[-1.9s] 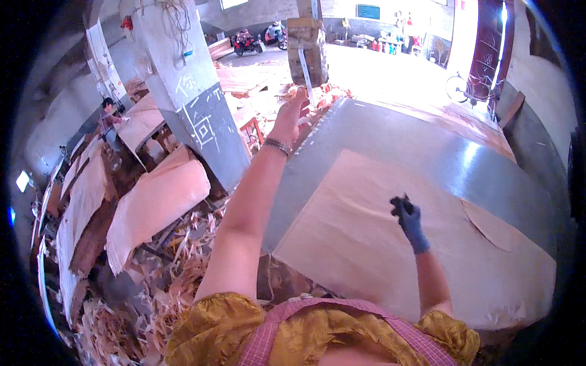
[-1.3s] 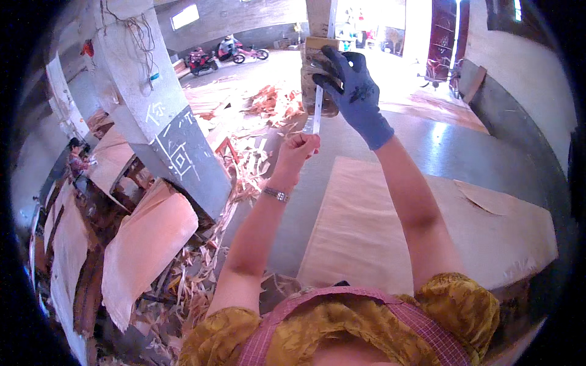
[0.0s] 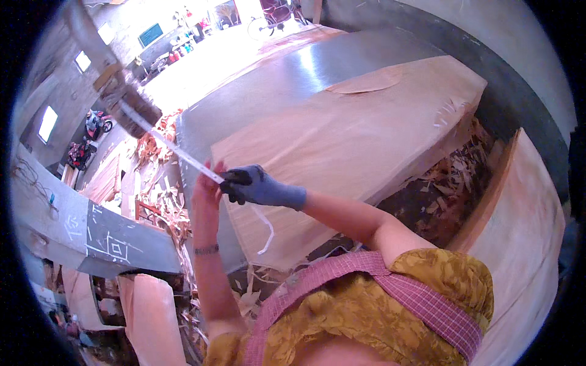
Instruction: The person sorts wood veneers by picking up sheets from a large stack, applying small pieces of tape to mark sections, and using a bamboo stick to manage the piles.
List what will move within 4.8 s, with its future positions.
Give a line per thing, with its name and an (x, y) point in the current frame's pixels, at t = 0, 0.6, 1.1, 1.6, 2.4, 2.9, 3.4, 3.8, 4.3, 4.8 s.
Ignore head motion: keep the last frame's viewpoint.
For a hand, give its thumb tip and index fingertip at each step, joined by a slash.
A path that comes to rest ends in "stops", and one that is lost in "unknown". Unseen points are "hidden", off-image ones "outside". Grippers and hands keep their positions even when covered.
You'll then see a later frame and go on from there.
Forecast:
white tape strip: (240, 194) (348, 129) (356, 97) (353, 113) (376, 90) (385, 100) (396, 102) (407, 95) (412, 84) (414, 75)
small utility knife: (231, 178) (347, 91) (366, 95) (362, 112) (384, 91) (392, 103) (393, 101) (405, 91) (402, 68) (414, 69)
left hand: (199, 175)/(212, 165) (316, 87)/(319, 102) (330, 78)/(326, 80) (325, 103)/(320, 103) (335, 107)/(332, 102) (363, 103)/(365, 97) (370, 109)/(374, 102) (394, 96)/(397, 91) (399, 75)/(398, 66) (402, 77)/(401, 72)
right hand: (225, 187)/(219, 182) (333, 99)/(329, 86) (358, 96)/(354, 100) (357, 112)/(356, 117) (380, 96)/(380, 99) (388, 105)/(388, 110) (392, 101)/(393, 103) (402, 93)/(401, 95) (400, 70)/(402, 73) (412, 71)/(411, 73)

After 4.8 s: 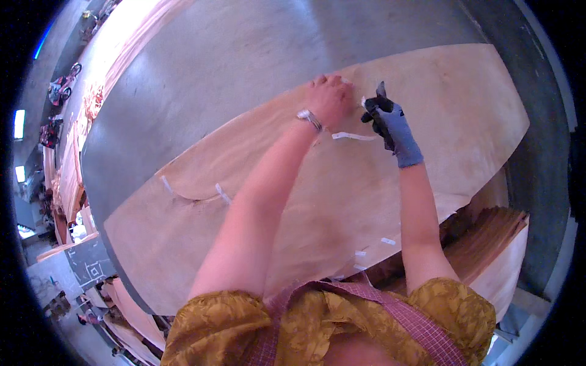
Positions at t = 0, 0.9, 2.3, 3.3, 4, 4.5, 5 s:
white tape strip: (359, 137) (255, 194) (253, 209) (449, 83) (449, 89) (449, 89) hidden
small utility knife: (382, 95) (275, 139) (286, 184) (457, 81) (468, 91) (421, 292) outside
left hand: (345, 100)/(348, 83) (237, 186)/(224, 175) (269, 213)/(259, 189) (310, 177)/(314, 156) (308, 179)/(312, 158) (274, 246)/(276, 231) (192, 274)/(186, 262)
right hand: (369, 102)/(365, 104) (270, 150)/(268, 138) (283, 196)/(287, 196) (445, 81)/(444, 86) (453, 87)/(455, 95) (416, 289)/(425, 286) outside

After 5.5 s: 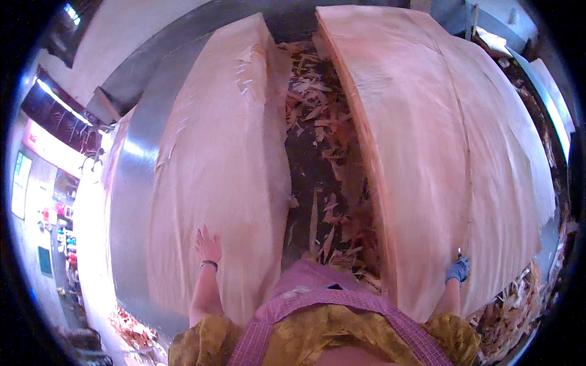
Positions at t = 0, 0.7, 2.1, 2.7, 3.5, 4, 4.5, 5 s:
large wood veneer sheet: (220, 151) (220, 151) (220, 151) (178, 258) (155, 265) (180, 239) (277, 279) (487, 250)
small utility knife: (460, 254) (372, 285) (284, 362) (274, 365) outside (257, 323) (352, 347) (510, 304)
long bamboo stick: (463, 128) (321, 190) (189, 301) (148, 326) (239, 348) hidden hidden hidden
left hand: (216, 237)/(201, 227) (272, 299)/(260, 286) (200, 317)/(194, 311) (161, 285)/(161, 284) (136, 292)/(140, 293) (151, 295)/(156, 293) (214, 321)/(217, 317) (384, 317)/(385, 310)
right hand: (461, 259)/(465, 259) (367, 293)/(376, 277) (276, 365)/(278, 360) outside/(223, 358) outside/(263, 363) (245, 324)/(254, 316) (342, 349)/(341, 349) (505, 305)/(502, 307)

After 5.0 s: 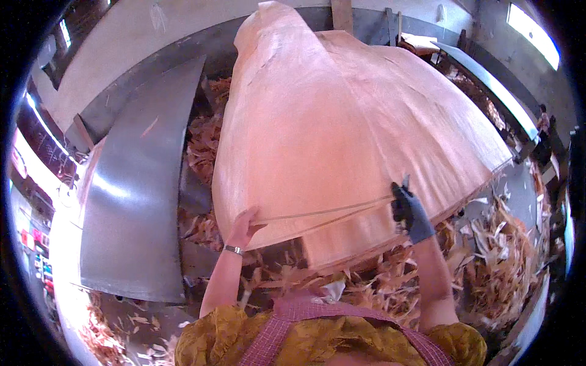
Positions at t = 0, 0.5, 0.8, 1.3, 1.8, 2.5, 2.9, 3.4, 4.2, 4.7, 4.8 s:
large wood veneer sheet: (298, 119) (367, 97) (370, 94) (386, 110) (374, 119) (369, 119) (366, 122) (373, 138) (369, 172) (374, 178) (375, 178)
small utility knife: (405, 185) (477, 134) (467, 134) (464, 171) (456, 193) (455, 187) (454, 187) (456, 192) (449, 196) stops
left hand: (251, 210)/(257, 210) (342, 201)/(356, 203) (319, 188)/(319, 188) (321, 211)/(321, 208) (308, 233)/(309, 228) (309, 246)/(308, 242) (306, 250)/(298, 251) (318, 255)/(320, 254) (305, 263)/(306, 267) stops
right hand: (393, 184)/(396, 194) (471, 138)/(472, 144) (463, 135)/(465, 141) (458, 171)/(459, 176) (451, 193)/(452, 197) (449, 186)/(449, 191) (450, 186)/(450, 189) (451, 192)/(451, 194) (446, 198)/(446, 193) stops

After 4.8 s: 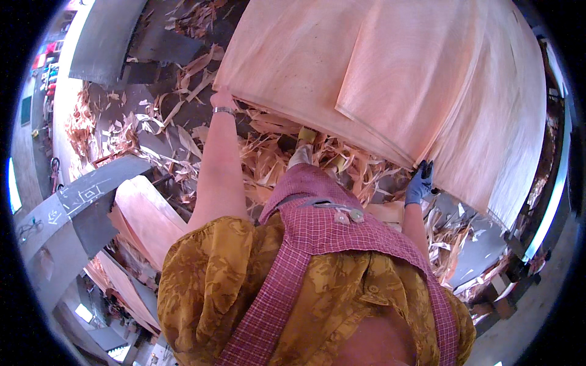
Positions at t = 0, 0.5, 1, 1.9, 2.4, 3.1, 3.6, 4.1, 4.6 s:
large wood veneer sheet: (362, 50) (395, 15) (404, 1) (427, 19) (433, 24) (440, 33) (437, 24) stops
small utility knife: (428, 169) (400, 210) (418, 170) (444, 219) (468, 221) (472, 220) hidden hidden hidden
long bamboo stick: hidden hidden (439, 123) (492, 129) (512, 133) (517, 139) (499, 149) (475, 177) (474, 182)
left hand: (224, 85)/(227, 90) (265, 95)/(252, 82) (313, 105)/(317, 88) (312, 102)/(312, 85) (298, 95)/(296, 88) (400, 144)/(402, 124) (488, 182)/(482, 178) (436, 242)/(431, 245) (462, 201)/(457, 205)
right hand: (424, 164)/(431, 160) (402, 197)/(403, 199) (413, 166)/(410, 169) (442, 212)/(441, 215) (468, 218)/(467, 221) (471, 216)/(469, 218) (429, 256)/(431, 258) (420, 267)/(423, 268) (413, 269)/(417, 268)

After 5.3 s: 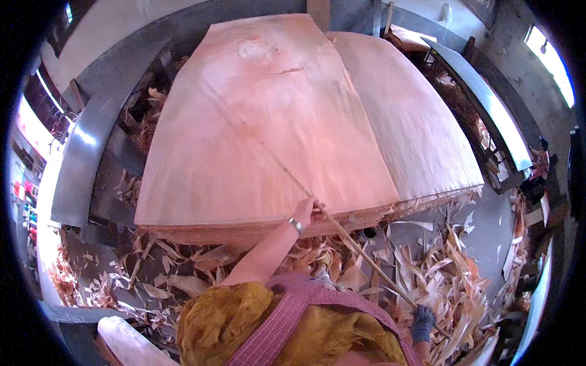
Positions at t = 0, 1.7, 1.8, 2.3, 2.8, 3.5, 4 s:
long bamboo stick: (302, 188) (326, 180) (320, 177) (250, 186) (287, 155) (246, 126) (200, 144)
left hand: (310, 200)/(314, 205) (355, 240)/(353, 248) (351, 233)/(349, 241) (235, 167)/(241, 173) (302, 171)/(300, 169) (261, 142)/(255, 139) (219, 162)/(218, 163)
right hand: (413, 311)/(417, 307) (393, 322)/(399, 316) (392, 321)/(398, 315) (378, 291)/(384, 278) (351, 296)/(358, 286) (329, 253)/(333, 245) (279, 256)/(284, 257)

